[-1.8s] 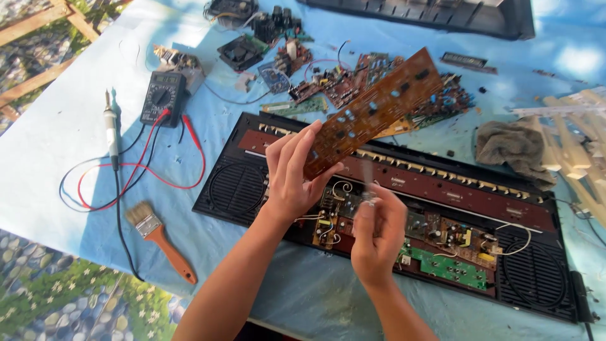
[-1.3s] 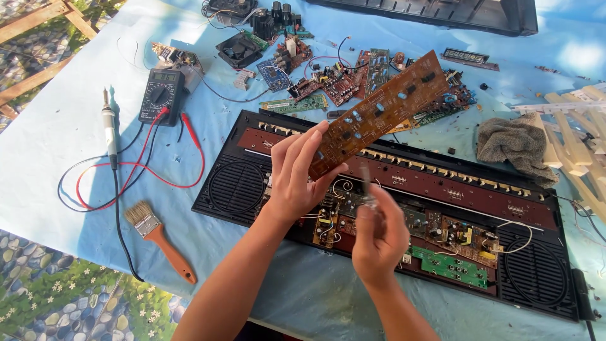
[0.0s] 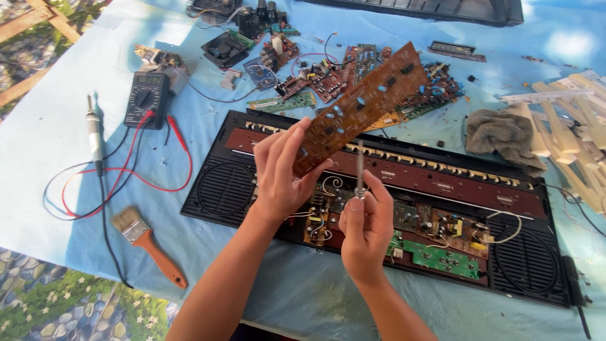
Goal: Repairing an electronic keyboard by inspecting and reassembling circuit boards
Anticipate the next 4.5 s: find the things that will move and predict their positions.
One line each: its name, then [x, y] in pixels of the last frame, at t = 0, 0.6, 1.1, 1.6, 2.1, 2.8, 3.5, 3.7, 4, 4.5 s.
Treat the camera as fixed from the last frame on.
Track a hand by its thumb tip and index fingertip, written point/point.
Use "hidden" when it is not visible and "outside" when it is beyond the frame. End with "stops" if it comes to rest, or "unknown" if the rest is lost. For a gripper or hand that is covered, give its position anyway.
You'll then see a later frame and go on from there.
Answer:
long brown circuit board: [359, 108] [319, 83] [158, 93] [231, 83] [228, 105] [228, 105] [232, 78] [270, 79] [285, 74] [280, 83]
clear-handled tester screwdriver: [360, 183] [336, 190] [318, 196] [321, 197] [329, 199] [355, 201] [349, 205] [344, 206] [343, 204] [355, 204]
left hand: [335, 160]/[302, 128] [297, 137]/[258, 108] [171, 121]/[179, 119] [224, 111]/[219, 100] [258, 114]/[256, 145] [270, 114]/[252, 114] [230, 106]/[213, 87] [258, 98]/[250, 79] [284, 76]/[279, 63] [333, 113]/[328, 108]
right hand: [357, 202]/[364, 173] [341, 209]/[337, 182] [323, 217]/[321, 192] [325, 218]/[322, 193] [332, 216]/[329, 195] [344, 212]/[335, 194] [339, 218]/[332, 203] [336, 219]/[328, 204] [335, 218]/[327, 203] [346, 218]/[338, 201]

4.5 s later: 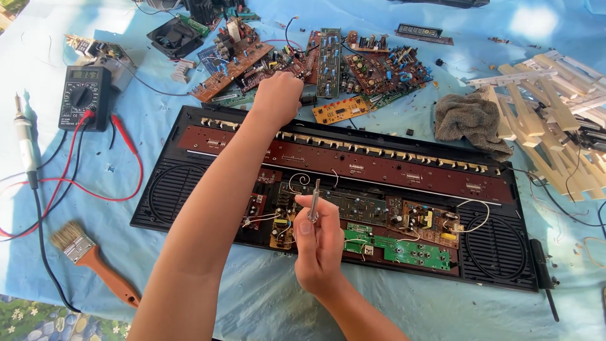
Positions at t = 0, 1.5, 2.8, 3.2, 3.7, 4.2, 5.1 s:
clear-handled tester screwdriver: [314, 206] [348, 213] [357, 220] [358, 221] [361, 221] [361, 217] [296, 189]
gray rubber key contact strip: [307, 96] [316, 186] [330, 189] [329, 184] [327, 184] [332, 179] [276, 147]
left hand: [297, 103]/[292, 98] [301, 192]/[301, 175] [303, 194]/[300, 169] [292, 180]/[291, 171] [291, 184]/[288, 174] [309, 190]/[307, 176] [275, 163]/[279, 138]
right hand: [305, 221]/[296, 202] [319, 195]/[317, 180] [327, 197]/[326, 183] [340, 198]/[331, 176] [342, 198]/[333, 176] [334, 197]/[328, 180] [301, 200]/[297, 195]

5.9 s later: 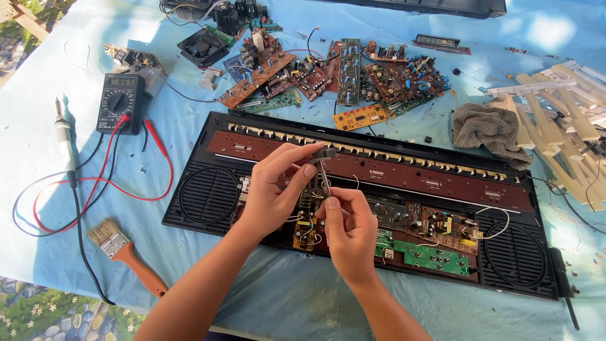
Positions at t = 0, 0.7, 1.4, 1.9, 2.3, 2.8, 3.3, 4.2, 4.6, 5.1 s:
gray rubber key contact strip: [322, 155] [318, 169] [322, 176] [310, 150] [296, 149] [305, 149] [305, 150] [304, 160] stops
left hand: [312, 165]/[321, 145] [309, 165]/[321, 152] [313, 176]/[327, 158] [296, 161]/[311, 141] [277, 146]/[302, 133] [290, 152]/[302, 141] [292, 151]/[300, 137] [289, 159]/[314, 153] [292, 160]/[310, 142] [291, 157]/[299, 132]

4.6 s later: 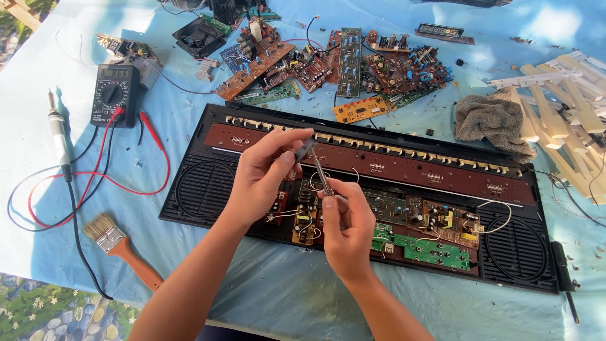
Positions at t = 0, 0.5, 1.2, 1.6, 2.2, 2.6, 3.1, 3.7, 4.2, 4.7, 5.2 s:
clear-handled tester screwdriver: [324, 182] [324, 181] [333, 181] [342, 183] [348, 182] [360, 179] [364, 172] [332, 222] [304, 237] [325, 234] [291, 264]
gray rubber key contact strip: [303, 150] [302, 149] [304, 166] [279, 169] [290, 55] stops
left hand: [290, 153]/[309, 134] [289, 151]/[297, 124] [297, 155]/[312, 146] [272, 134]/[287, 165] [246, 113]/[261, 116] [268, 136]/[282, 117] [283, 146]/[285, 142] [270, 135]/[272, 136] [271, 141]/[263, 152] [289, 219]/[270, 200] [289, 207]/[265, 190]
right hand: [332, 198]/[324, 184] [333, 199]/[325, 184] [338, 198]/[331, 183] [343, 200]/[337, 182] [350, 199]/[347, 180] [362, 198]/[363, 176] [357, 193]/[373, 170] [352, 215]/[343, 206] [294, 241]/[296, 230] [322, 234]/[325, 223] [275, 270]/[280, 259]

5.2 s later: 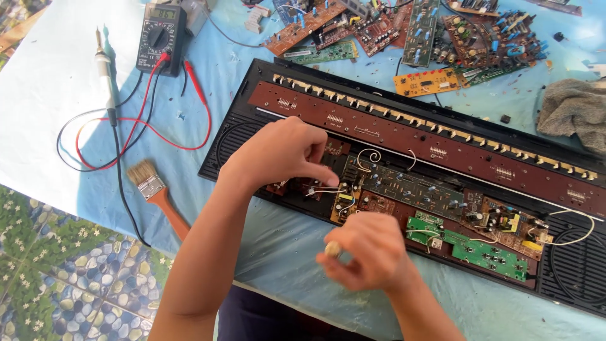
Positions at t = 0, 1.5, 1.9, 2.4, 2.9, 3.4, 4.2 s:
clear-handled tester screwdriver: [338, 250] [468, 212] [460, 215] [454, 216] [310, 254] [312, 258] [314, 257]
left hand: [336, 186]/[311, 163] [333, 105]/[319, 121] [301, 76]/[284, 109] [288, 69]/[271, 109] [302, 77]/[293, 102] [309, 101]/[291, 118] [330, 111]/[309, 126]
right hand: [320, 255]/[324, 242] [473, 210]/[483, 202] [465, 214]/[478, 207] [458, 215]/[472, 207] [320, 254]/[311, 240] [325, 255]/[317, 246] [324, 256]/[319, 248]

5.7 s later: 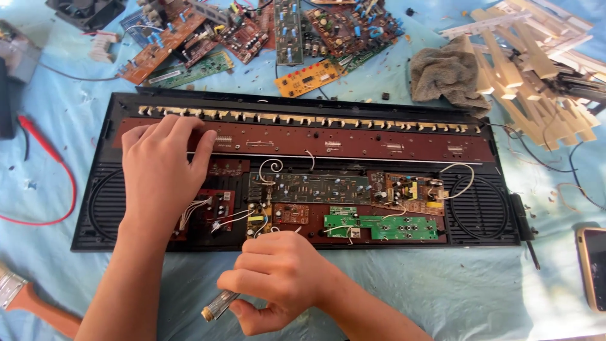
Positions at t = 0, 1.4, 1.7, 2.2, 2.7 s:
clear-handled tester screwdriver: [223, 301] [235, 279] [225, 294] [231, 286] [229, 288]
left hand: [210, 133]/[199, 128] [210, 132]/[200, 132] [210, 132]/[200, 137] stops
right hand: [236, 296]/[227, 286] [239, 284]/[233, 266] [230, 299]/[223, 281] [233, 291]/[223, 275] [231, 293]/[221, 277]

